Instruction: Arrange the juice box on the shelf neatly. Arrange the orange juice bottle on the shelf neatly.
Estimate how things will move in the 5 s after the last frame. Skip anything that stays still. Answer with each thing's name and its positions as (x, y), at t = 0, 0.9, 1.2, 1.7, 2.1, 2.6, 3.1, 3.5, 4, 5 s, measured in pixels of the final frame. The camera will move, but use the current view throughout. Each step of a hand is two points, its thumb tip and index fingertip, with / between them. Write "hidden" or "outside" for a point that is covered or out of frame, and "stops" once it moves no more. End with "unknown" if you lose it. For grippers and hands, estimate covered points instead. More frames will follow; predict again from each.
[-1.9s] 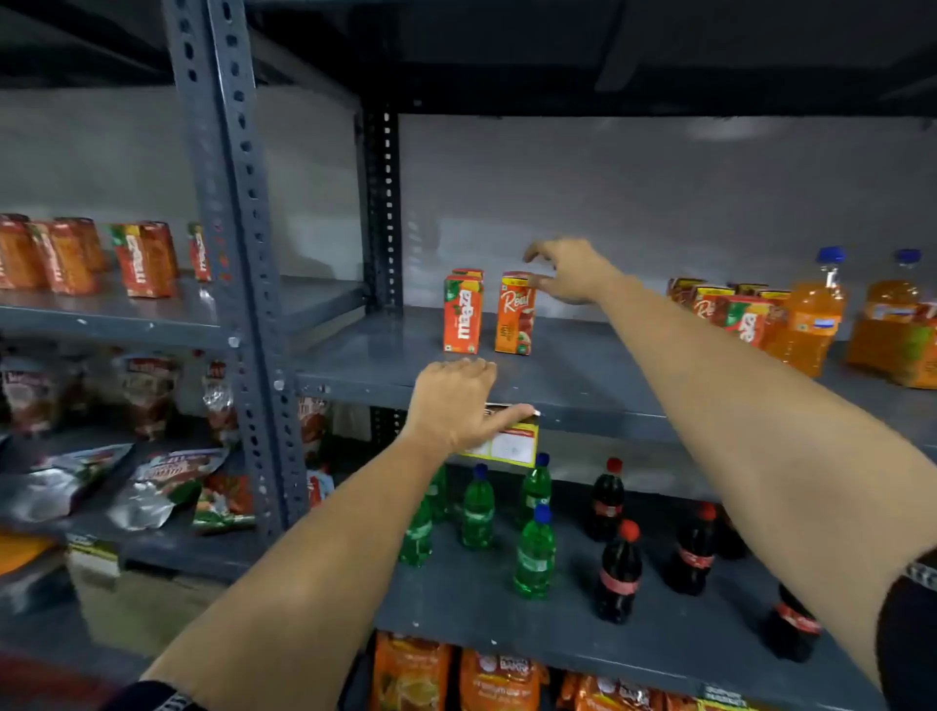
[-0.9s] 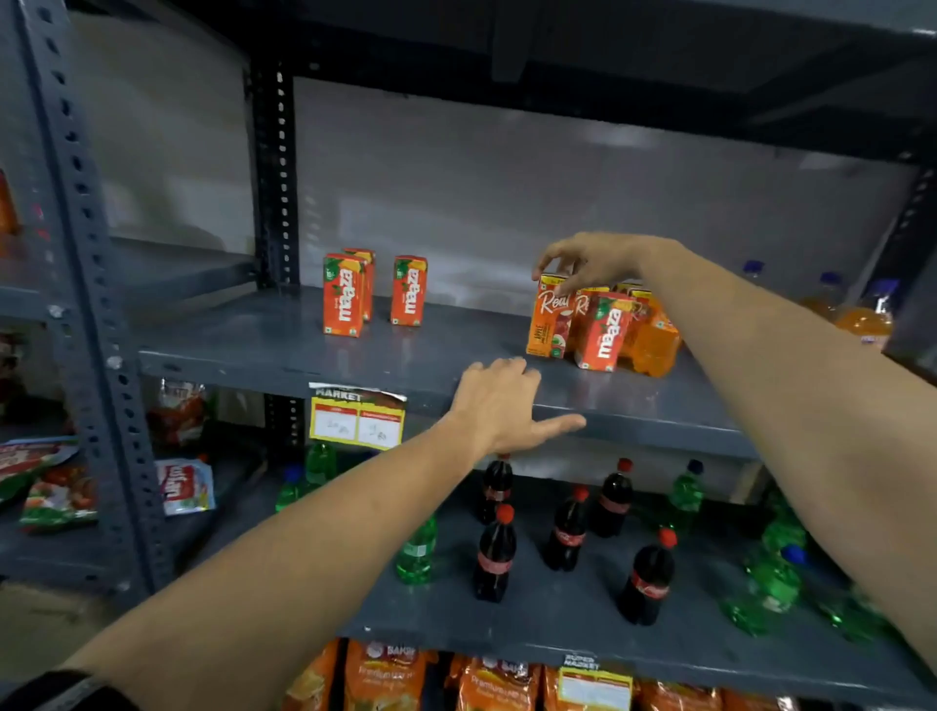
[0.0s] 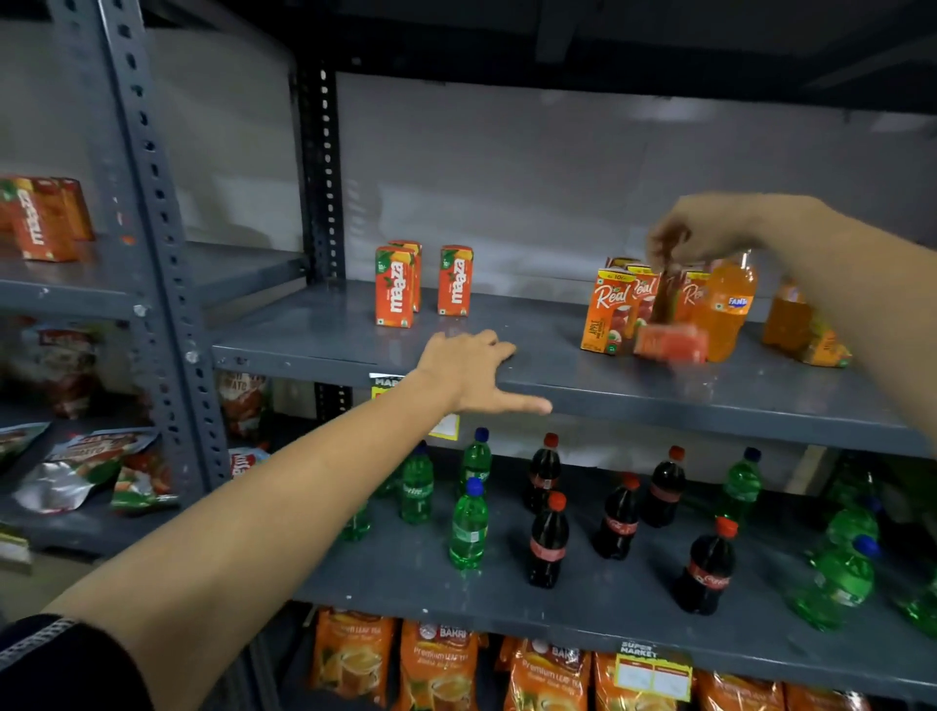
red Maaza juice box: (671, 343) (664, 338) (567, 302) (462, 279) (456, 297) stops
orange Fanta bottle: (726, 306) (726, 306) (726, 306) (726, 306) (726, 306) (726, 306) (726, 306) (767, 304) (934, 333) outside
left hand: (546, 402)/(510, 347) (496, 391)/(473, 345) (460, 392)/(453, 337) (459, 389)/(453, 339) (460, 385)/(457, 338) (532, 405)/(519, 353) (751, 423)/(721, 371) (757, 422)/(723, 369) (856, 433)/(775, 380) (809, 417)/(735, 366)
right hand: (675, 281)/(654, 289) (654, 303)/(668, 300) (542, 262)/(557, 261) (434, 246)/(462, 243) (426, 256)/(459, 256) (584, 279)/(606, 282) (758, 243)/(752, 212) (751, 251)/(755, 228) (877, 257)/(880, 249) unknown

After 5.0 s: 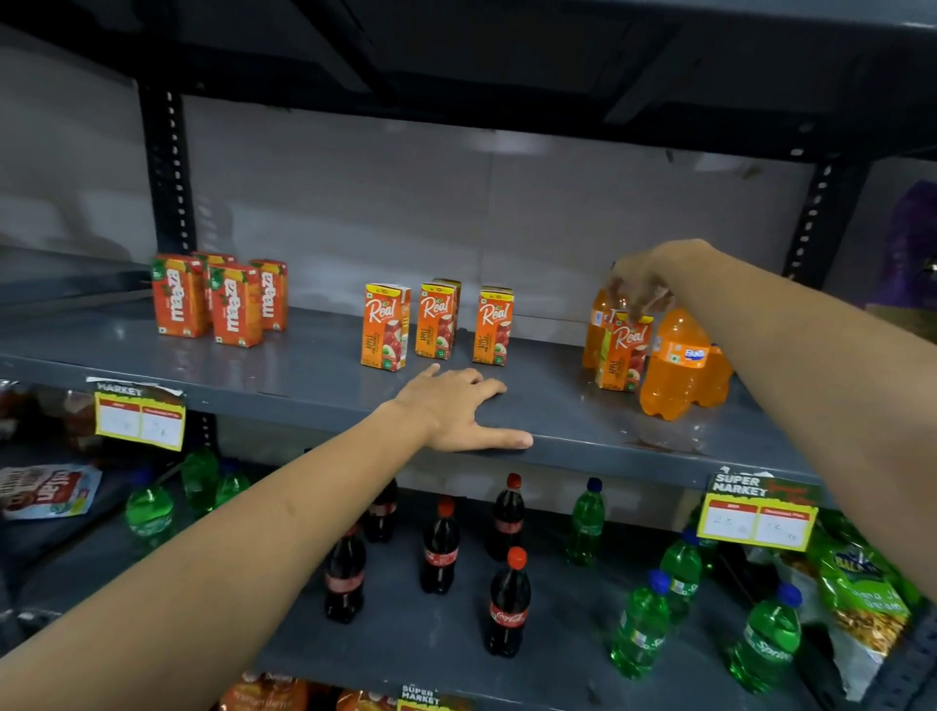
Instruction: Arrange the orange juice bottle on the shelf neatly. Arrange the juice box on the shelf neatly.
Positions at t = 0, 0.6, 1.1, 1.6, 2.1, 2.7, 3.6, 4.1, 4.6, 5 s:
orange Real juice box: hidden (523, 337) (487, 340) (454, 330) (454, 330) (454, 330) (454, 330) (454, 330) (454, 330) (485, 338)
left hand: (527, 434)/(504, 385) (483, 427)/(468, 379) (384, 402)/(375, 382) (153, 295)/(157, 292) (169, 283)/(200, 257) (176, 281)/(200, 249) (187, 301)/(195, 272) (176, 289)/(158, 235) (349, 292)/(362, 252) (405, 308)/(417, 285)

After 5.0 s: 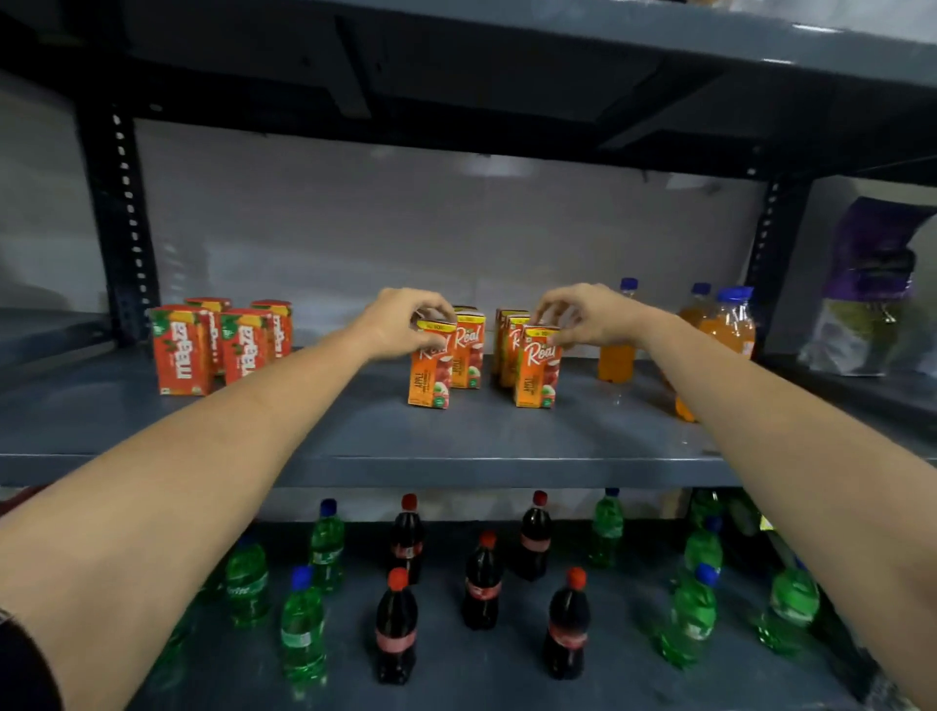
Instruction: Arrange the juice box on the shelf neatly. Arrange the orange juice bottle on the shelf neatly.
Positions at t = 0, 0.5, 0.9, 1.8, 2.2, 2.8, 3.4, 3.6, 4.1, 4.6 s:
orange Real juice box: (432, 365) (469, 363) stops
orange Fanta bottle: (720, 344) (720, 344) (720, 344) (720, 344) (720, 344) (720, 344) (694, 351) (675, 350) (668, 348) (658, 346)
orange Fanta bottle: hidden (743, 346) (743, 346) (743, 346) (743, 346) (743, 346) (722, 348) stops
left hand: (447, 343)/(455, 317) (480, 350)/(468, 317) (480, 383)/(458, 346) (483, 381)/(458, 349) (480, 386)/(441, 389) (700, 399)/(668, 379) (699, 374)/(670, 331) (679, 372)/(649, 333) (677, 370)/(643, 331) (666, 367)/(637, 333)
right hand: (547, 343)/(532, 322) (539, 346)/(539, 314) (525, 370)/(533, 345) (529, 369)/(535, 348) (583, 397)/(586, 386) (778, 374)/(780, 381) (726, 367)/(711, 341) (730, 369)/(716, 343) (723, 365)/(709, 339) (722, 364)/(710, 340)

